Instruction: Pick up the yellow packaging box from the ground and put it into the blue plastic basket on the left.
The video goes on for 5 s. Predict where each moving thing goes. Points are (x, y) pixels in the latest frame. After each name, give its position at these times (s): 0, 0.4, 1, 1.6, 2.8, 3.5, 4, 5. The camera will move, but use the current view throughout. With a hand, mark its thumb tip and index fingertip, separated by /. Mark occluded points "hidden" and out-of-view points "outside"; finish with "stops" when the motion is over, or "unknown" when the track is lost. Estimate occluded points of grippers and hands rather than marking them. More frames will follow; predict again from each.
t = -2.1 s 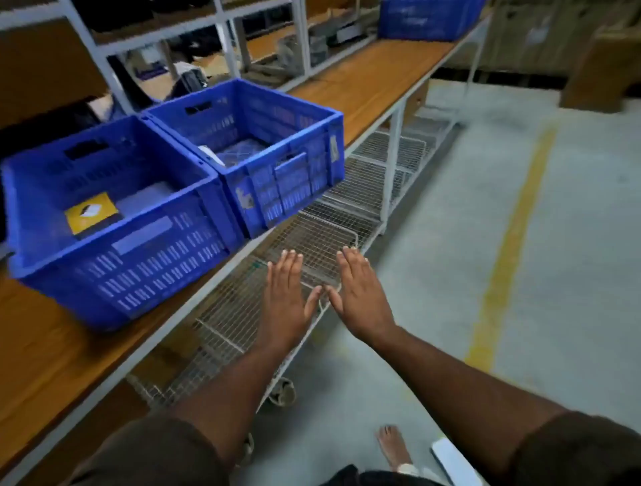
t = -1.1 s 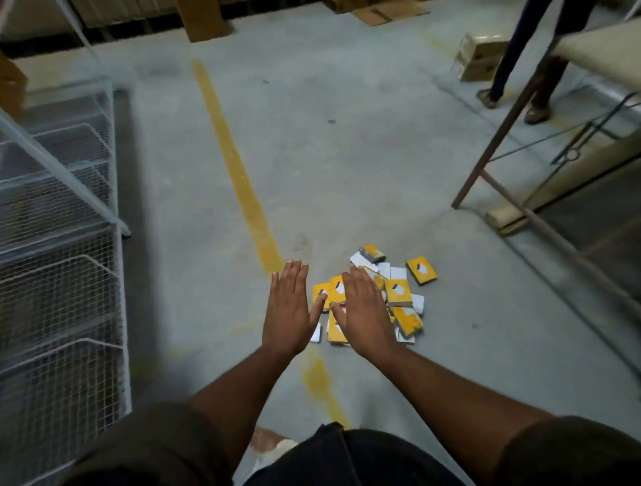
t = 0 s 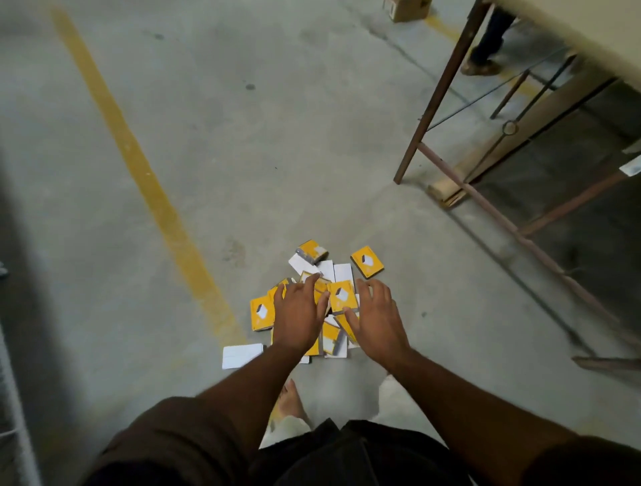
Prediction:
yellow and grey box: (343, 296) (343, 296) (343, 296) (336, 294) (326, 328) (321, 334) (303, 356) (297, 363)
yellow and grey box: (346, 326) (346, 326) (346, 326) (346, 326) (355, 328) (325, 316) (318, 343) (311, 352)
left hand: (325, 289)/(316, 277) (344, 267)/(330, 265) (341, 292)/(328, 291) (340, 300)/(334, 300) (330, 331)/(320, 334) (312, 327)/(320, 325) (312, 345)/(309, 352) (309, 348)/(309, 364)
right hand: (346, 311)/(359, 285) (367, 273)/(370, 255) (347, 287)/(349, 276) (344, 297)/(345, 286) (356, 325)/(352, 317) (344, 322)/(332, 314) (323, 333)/(322, 326) (333, 336)/(335, 325)

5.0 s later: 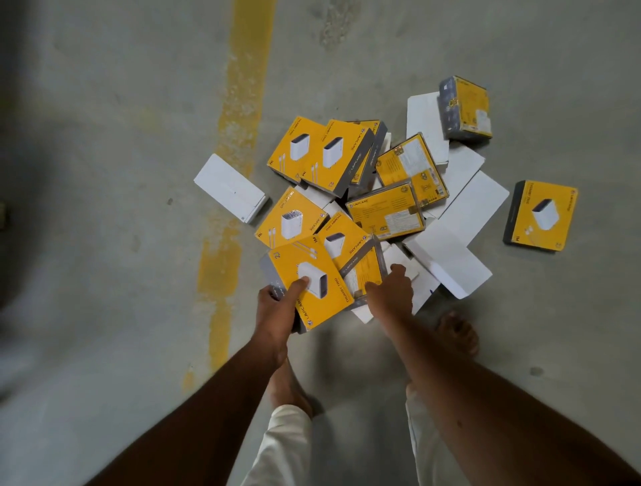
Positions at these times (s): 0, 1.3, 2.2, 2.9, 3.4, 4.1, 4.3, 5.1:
right hand: (370, 286)/(389, 271) (609, 220)/(535, 16) unknown

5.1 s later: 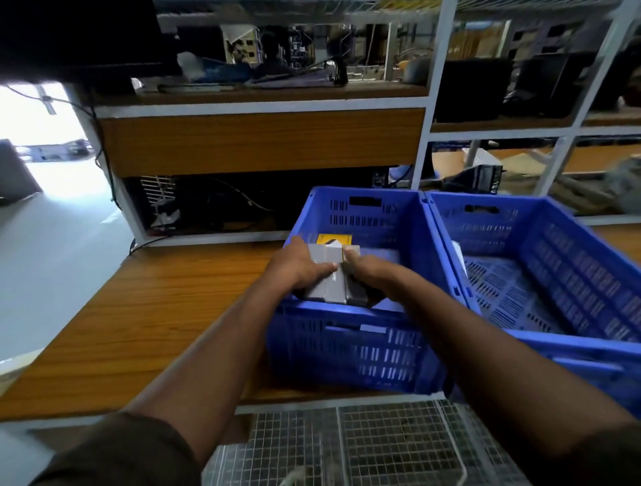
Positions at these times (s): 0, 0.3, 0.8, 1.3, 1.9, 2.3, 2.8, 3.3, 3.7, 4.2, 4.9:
yellow and grey box: (316, 278) (301, 294) (298, 292) (294, 289) (294, 289) hidden hidden hidden hidden hidden hidden
yellow and grey box: (334, 277) (315, 291) (320, 290) (310, 290) (310, 290) hidden hidden hidden hidden hidden hidden
yellow and grey box: (354, 280) (332, 290) (333, 289) (330, 297) (324, 309) hidden hidden hidden hidden hidden hidden
left hand: (344, 266)/(309, 252) (319, 277)/(304, 269) (326, 285)/(314, 277) (386, 290)/(384, 261) outside outside unknown
right hand: (345, 247)/(346, 280) (333, 296)/(343, 309) (334, 300)/(346, 308) (388, 295)/(388, 285) outside outside unknown

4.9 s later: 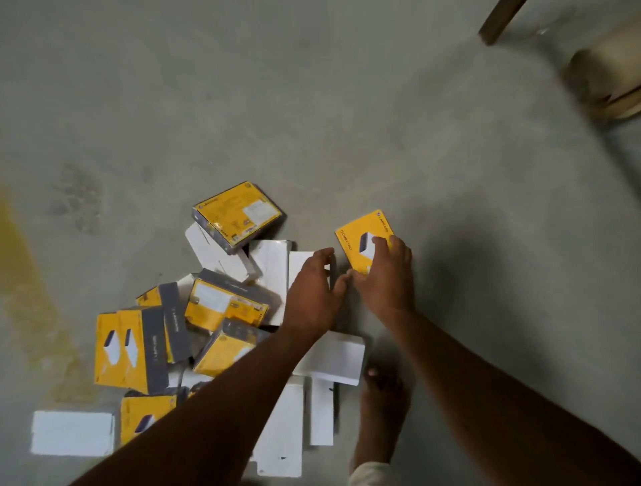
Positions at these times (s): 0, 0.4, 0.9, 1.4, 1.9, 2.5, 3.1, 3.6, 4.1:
yellow and grey box: (367, 241) (366, 242) (276, 232) (154, 248) (144, 255) (80, 312) (83, 356) (85, 351) outside
yellow and grey box: (238, 215) (238, 215) (238, 215) (235, 215) (222, 204) (95, 303) (113, 349) (116, 350) outside
yellow and grey box: (228, 303) (228, 303) (228, 303) (228, 303) (228, 303) (228, 303) (219, 298) (196, 278) outside
left hand: (347, 274)/(332, 250) (336, 267)/(322, 246) (275, 246)/(273, 244) (132, 251)/(137, 258) (116, 258)/(117, 262) (67, 302)/(105, 309) (89, 347)/(98, 350) (87, 339)/(106, 345) outside
right hand: (348, 271)/(373, 244) (350, 277)/(373, 233) (271, 274)/(281, 219) (224, 229)/(259, 236) (212, 227)/(250, 202) (103, 363)/(97, 296) (227, 317)/(244, 284) (193, 311)/(208, 279) unknown

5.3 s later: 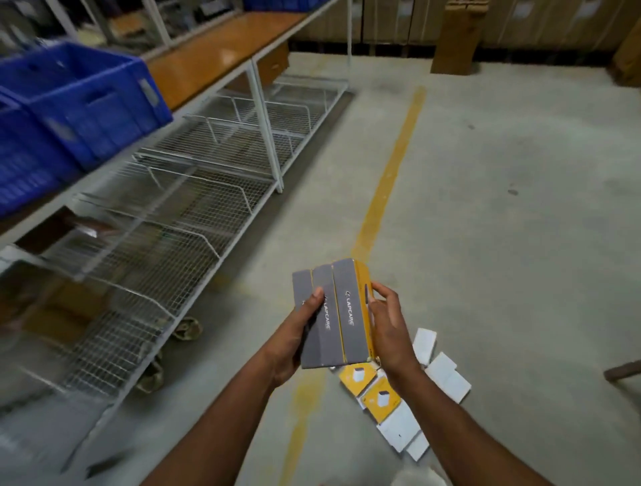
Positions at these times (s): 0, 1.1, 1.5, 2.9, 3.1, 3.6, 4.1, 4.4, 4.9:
yellow and grey box: (306, 313) (95, 191) outside outside outside outside outside outside hidden
yellow and grey box: (327, 316) (110, 181) outside outside outside outside outside outside hidden
yellow and grey box: (354, 311) (134, 175) (9, 112) outside outside outside outside hidden hidden
left hand: (323, 296)/(342, 305) (75, 183)/(121, 181) outside outside outside outside (35, 103)/(35, 98) (115, 152)/(116, 142) (201, 226)/(206, 212)
right hand: (368, 298)/(367, 282) (143, 163)/(144, 165) (23, 101)/(20, 101) outside outside outside (48, 109)/(53, 108) (118, 151)/(123, 147) (209, 237)/(217, 230)

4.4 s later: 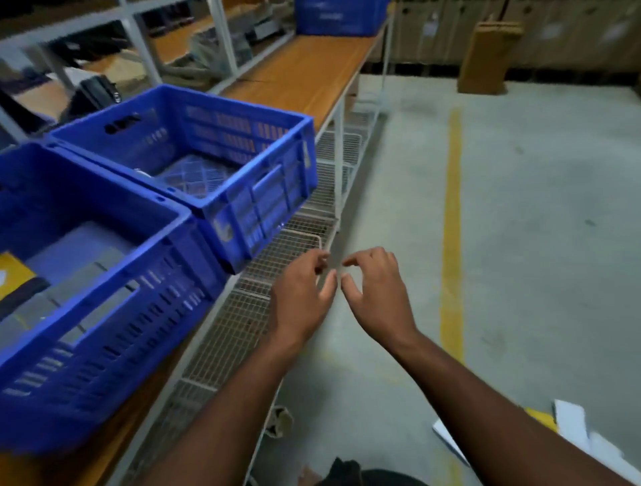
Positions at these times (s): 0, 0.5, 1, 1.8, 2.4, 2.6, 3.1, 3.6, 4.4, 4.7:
yellow and grey box: hidden (578, 478) (578, 478) (578, 478) (578, 478) (578, 478) (568, 471) (580, 471) (533, 432) (524, 436)
yellow and grey box: hidden (537, 433) (537, 433) (537, 433) (537, 433) (537, 433) (537, 433) (537, 433) (550, 436) (549, 440)
left hand: (333, 273)/(328, 255) (522, 404)/(515, 375) outside outside outside (631, 476)/(620, 461) (586, 471)/(577, 459) (594, 455)/(594, 472) (542, 423)/(535, 425) (527, 425)/(528, 428)
right hand: (345, 276)/(346, 265) (551, 429)/(553, 412) outside outside outside outside (588, 472)/(585, 447) (594, 484)/(595, 470) (551, 444)/(546, 448) (551, 445)/(555, 444)

